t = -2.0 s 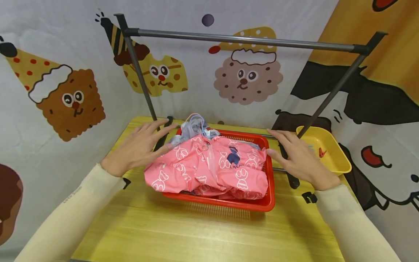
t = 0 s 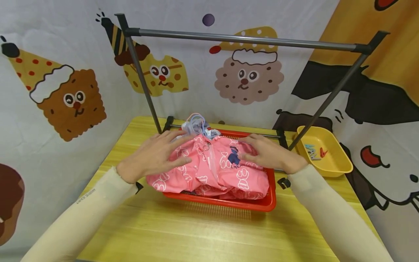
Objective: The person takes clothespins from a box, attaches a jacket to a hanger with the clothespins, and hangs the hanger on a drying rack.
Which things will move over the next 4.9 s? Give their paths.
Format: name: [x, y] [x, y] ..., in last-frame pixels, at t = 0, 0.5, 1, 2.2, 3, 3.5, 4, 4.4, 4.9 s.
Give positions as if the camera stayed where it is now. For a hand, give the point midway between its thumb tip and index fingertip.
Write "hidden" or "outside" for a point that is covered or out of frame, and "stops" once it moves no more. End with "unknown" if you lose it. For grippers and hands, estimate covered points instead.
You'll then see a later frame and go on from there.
pink jacket on a light blue hanger: [209, 167] [209, 167] [211, 166] [211, 164] [212, 161] [214, 159] [218, 157] [221, 154] [223, 152]
left hand: [194, 149] [196, 151] [194, 152] [191, 142] [185, 146] [183, 142] [187, 136] [188, 132] [183, 126]
right hand: [239, 150] [240, 151] [242, 148] [249, 145] [259, 140] [266, 135] [268, 133] [267, 130] [273, 123]

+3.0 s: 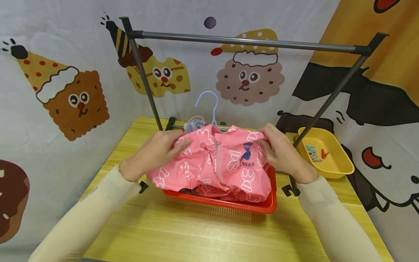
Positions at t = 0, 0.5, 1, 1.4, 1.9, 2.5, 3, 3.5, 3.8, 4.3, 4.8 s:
pink jacket on a light blue hanger: [213, 161] [215, 158] [219, 156] [222, 154] [223, 151] [224, 146] [226, 140] [224, 135] stops
left hand: [186, 145] [185, 142] [188, 136] [190, 132] [184, 126] [183, 119] [186, 104] [183, 93] [182, 93] [179, 97] [179, 98]
right hand: [259, 140] [266, 135] [269, 133] [267, 130] [273, 123] [280, 112] [281, 108] [283, 113] [286, 117] [298, 120] [312, 121]

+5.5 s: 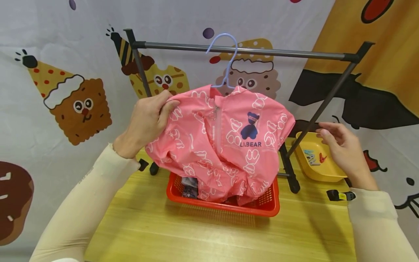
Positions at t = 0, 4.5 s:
right hand: [323, 128] [318, 161]

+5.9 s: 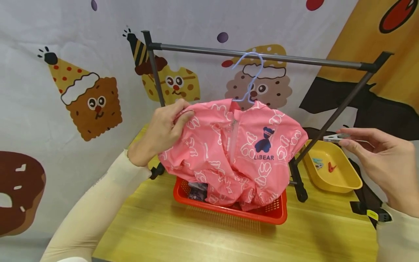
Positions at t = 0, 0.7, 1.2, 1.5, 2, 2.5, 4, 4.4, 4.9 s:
gray clothespin: [334, 138] [294, 112] [270, 99] [262, 94] [251, 89] [238, 87] [217, 97] [212, 100] [212, 102]
left hand: [194, 114] [194, 114] [194, 114] [196, 114] [196, 114] [199, 115] [201, 117] stops
right hand: [347, 137] [307, 109] [282, 99] [274, 91] [261, 87] [246, 84] [229, 85] [232, 86] [206, 87]

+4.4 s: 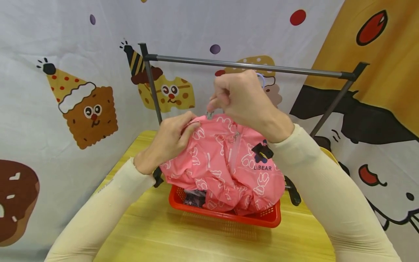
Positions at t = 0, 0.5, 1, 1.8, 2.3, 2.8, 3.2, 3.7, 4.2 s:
gray clothespin: [211, 111] [210, 113] [210, 115] [208, 112] [208, 116] [207, 119] [205, 117] stops
right hand: [229, 98] [205, 99] [206, 100] [209, 100] [209, 105] [208, 110] [202, 109] [214, 112] [232, 113]

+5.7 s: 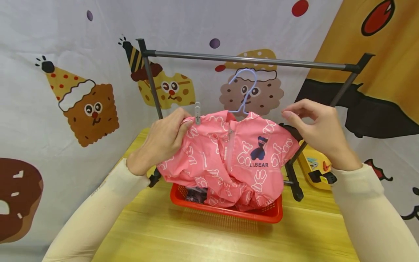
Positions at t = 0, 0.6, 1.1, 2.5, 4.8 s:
right hand: [286, 114] [307, 129] [318, 152] [317, 167] unknown

